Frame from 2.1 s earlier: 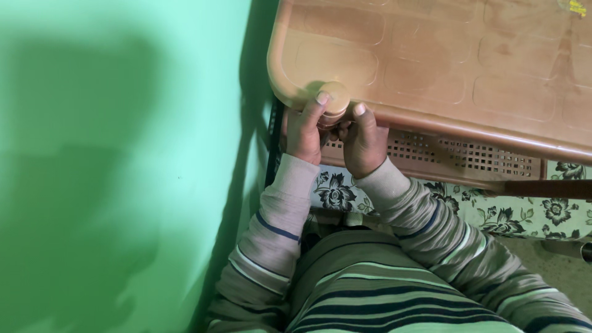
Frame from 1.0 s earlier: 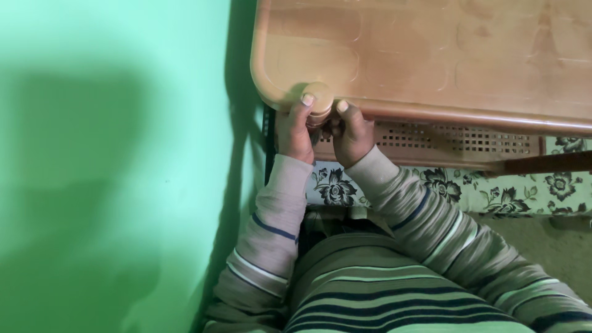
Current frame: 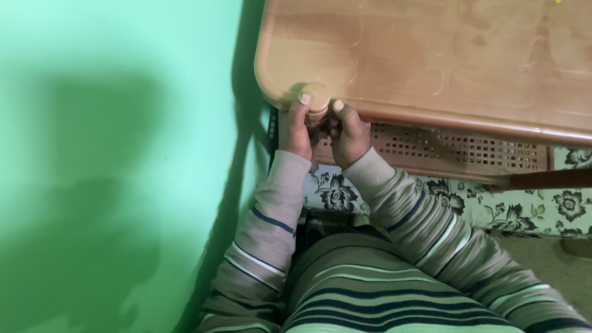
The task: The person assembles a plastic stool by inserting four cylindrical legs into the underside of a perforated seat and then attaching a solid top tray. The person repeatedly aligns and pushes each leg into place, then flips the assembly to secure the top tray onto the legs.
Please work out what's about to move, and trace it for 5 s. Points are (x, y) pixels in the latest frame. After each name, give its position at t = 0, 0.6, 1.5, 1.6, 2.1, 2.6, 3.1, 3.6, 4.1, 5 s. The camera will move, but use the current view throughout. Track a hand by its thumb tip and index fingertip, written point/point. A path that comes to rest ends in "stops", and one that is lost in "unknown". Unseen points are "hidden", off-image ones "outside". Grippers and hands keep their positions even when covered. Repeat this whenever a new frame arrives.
tan solid plastic top tray: (439, 54) (503, 49) (520, 90) (518, 96) (534, 100) (552, 118) outside outside outside outside
left hand: (303, 100)/(314, 94) (343, 106)/(314, 90) (525, 168)/(520, 167) (543, 176)/(539, 170) outside outside outside outside outside outside
right hand: (340, 104)/(333, 112) (386, 92)/(358, 101) (564, 166)/(546, 171) (591, 173)/(571, 178) outside outside outside outside outside outside

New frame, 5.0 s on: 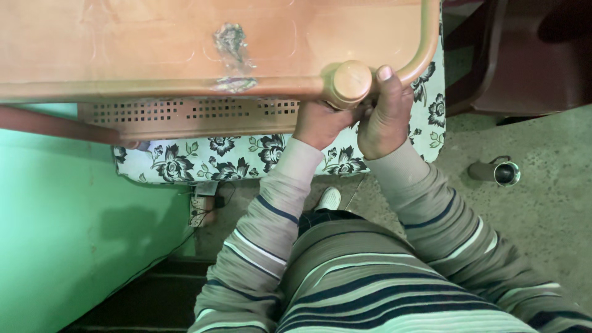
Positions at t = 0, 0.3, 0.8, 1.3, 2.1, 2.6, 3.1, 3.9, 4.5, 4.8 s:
tan solid plastic top tray: (190, 39) (186, 40) (177, 29) (176, 22) (169, 19) (151, 21) (162, 21) (202, 33) (216, 34) (228, 39)
brown perforated stool seat with legs: (213, 116) (213, 116) (213, 116) (213, 116) (213, 116) (214, 104) (216, 103) (224, 108) stops
left hand: (366, 108)/(360, 90) (366, 107)/(355, 86) (362, 107)/(350, 82) (366, 105)/(356, 83) (307, 85)/(309, 75) (310, 81)/(294, 79) (307, 82)/(294, 78) (307, 104)/(299, 103) (300, 106)/(297, 107) (283, 112)/(285, 112)
right hand: (387, 66)/(366, 69) (382, 72)/(367, 62) (373, 76)/(363, 66) (383, 72)/(355, 70) (393, 82)/(384, 83) (383, 50)/(382, 44) (379, 61)/(375, 48) (379, 97)/(376, 87) (375, 112)/(377, 100) (362, 129)/(366, 119)

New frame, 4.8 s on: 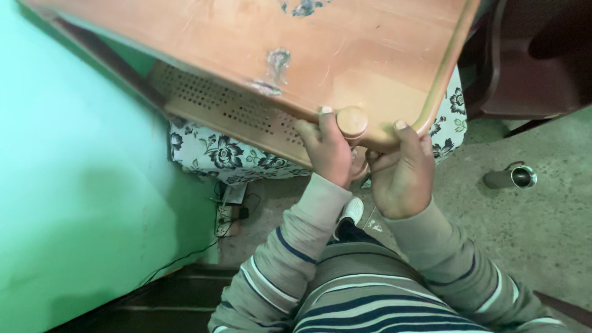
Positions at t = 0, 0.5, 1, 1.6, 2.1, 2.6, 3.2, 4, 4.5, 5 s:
tan solid plastic top tray: (287, 39) (336, 56) (326, 66) (305, 60) (283, 56) (288, 46) (276, 39) (258, 32) (266, 33) (264, 36)
brown perforated stool seat with legs: (248, 113) (228, 101) (205, 80) (194, 81) (292, 167) (302, 157) (281, 158) (244, 159) (243, 156) (260, 157)
left hand: (325, 109)/(323, 111) (280, 105)/(281, 105) (241, 100)/(246, 97) (252, 157)/(254, 151) (234, 156)/(244, 146) (256, 145)/(243, 137) (221, 139)/(209, 132) (158, 120)/(153, 107) (155, 111)/(154, 104) (221, 117)/(220, 111)
right hand: (405, 126)/(407, 118) (344, 156)/(346, 147) (285, 170)/(289, 158) (262, 161)/(264, 149) (332, 106)/(318, 106) (341, 99)/(339, 98) (313, 102)/(313, 102) (260, 117)/(261, 116) (252, 123)/(253, 112) (269, 118)/(246, 114)

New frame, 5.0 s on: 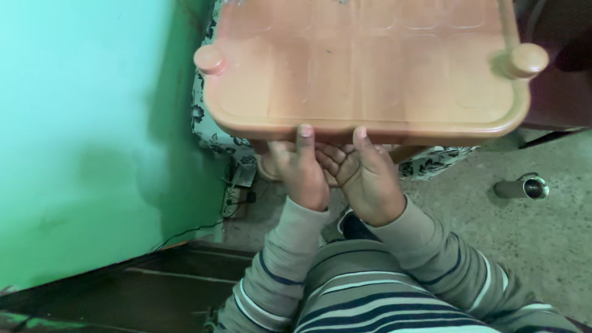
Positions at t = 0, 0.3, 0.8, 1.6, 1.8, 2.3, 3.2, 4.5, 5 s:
tan solid plastic top tray: (363, 46) (341, 44) (337, 49) (326, 41) (324, 41) (315, 45) (312, 51) (296, 49) (292, 50)
brown perforated stool seat with legs: (328, 166) (331, 155) (332, 157) (300, 155) (296, 154) (295, 159) (308, 169) (297, 183) (287, 184)
left hand: (308, 129)/(297, 120) (280, 118)/(267, 107) (268, 117)/(263, 111) (356, 141)/(344, 140) (350, 140)/(338, 134) (340, 142)/(328, 131) (385, 167)/(362, 148) (396, 168)/(399, 147) (377, 174)/(382, 145)
right hand: (365, 130)/(333, 125) (391, 149)/(370, 151) (405, 140)/(382, 146) (396, 149)/(365, 152) (399, 152)/(374, 153) (466, 139)/(464, 132) (445, 110)/(439, 103) (419, 120)/(417, 116) (410, 131)/(407, 123)

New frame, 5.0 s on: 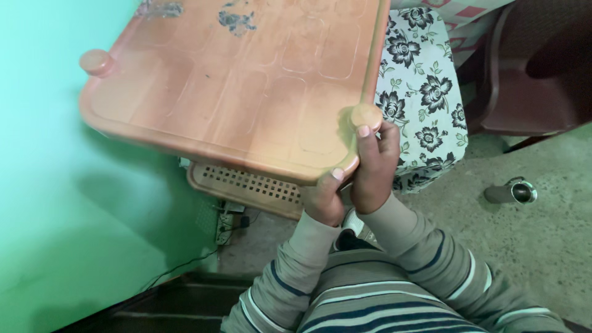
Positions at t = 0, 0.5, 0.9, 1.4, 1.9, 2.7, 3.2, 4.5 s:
tan solid plastic top tray: (250, 60) (255, 59) (259, 55) (240, 65) (224, 64) (220, 54) (228, 50) (215, 56)
brown perforated stool seat with legs: (254, 185) (249, 179) (241, 171) (210, 172) (248, 131) (274, 104) (280, 99) (276, 97)
left hand: (336, 170)/(343, 144) (325, 171)/(336, 138) (313, 164)/(330, 135) (262, 170)/(280, 134) (223, 152)/(232, 115) (200, 136)/(211, 107) (201, 132)/(211, 107) (247, 159)/(215, 159)
right hand: (365, 129)/(365, 123) (366, 132)/(365, 124) (370, 141)/(362, 122) (331, 176)/(324, 128) (280, 168)/(288, 117) (214, 160)/(261, 111) (215, 157)/(260, 112) (250, 129)/(252, 123)

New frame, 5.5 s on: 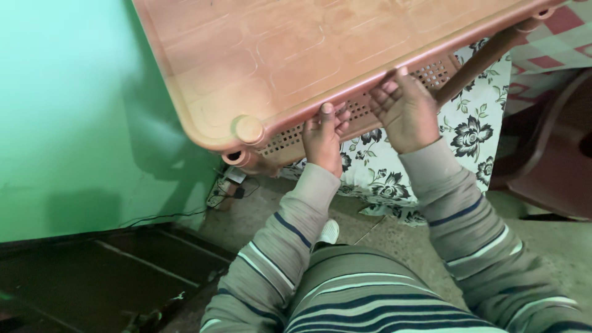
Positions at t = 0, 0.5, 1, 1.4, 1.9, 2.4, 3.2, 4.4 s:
tan solid plastic top tray: (305, 39) (317, 40) (314, 34) (328, 11) (331, 6) (325, 11) (315, 16) (310, 30)
brown perforated stool seat with legs: (356, 113) (364, 115) (358, 117) (326, 109) (304, 105) (327, 104) (321, 111) (318, 116)
left hand: (326, 107)/(334, 103) (323, 108)/(334, 103) (317, 102)/(328, 95) (279, 82)/(296, 82) (252, 73)/(271, 77) (268, 78)/(283, 86) (236, 104)/(226, 92) (252, 110)/(250, 97)
right hand: (405, 69)/(394, 77) (421, 56)/(407, 62) (415, 60)/(406, 66) (385, 59)/(378, 65) (356, 65)/(352, 71) (303, 75)/(310, 76) (256, 81)/(250, 86) (265, 81)/(259, 90)

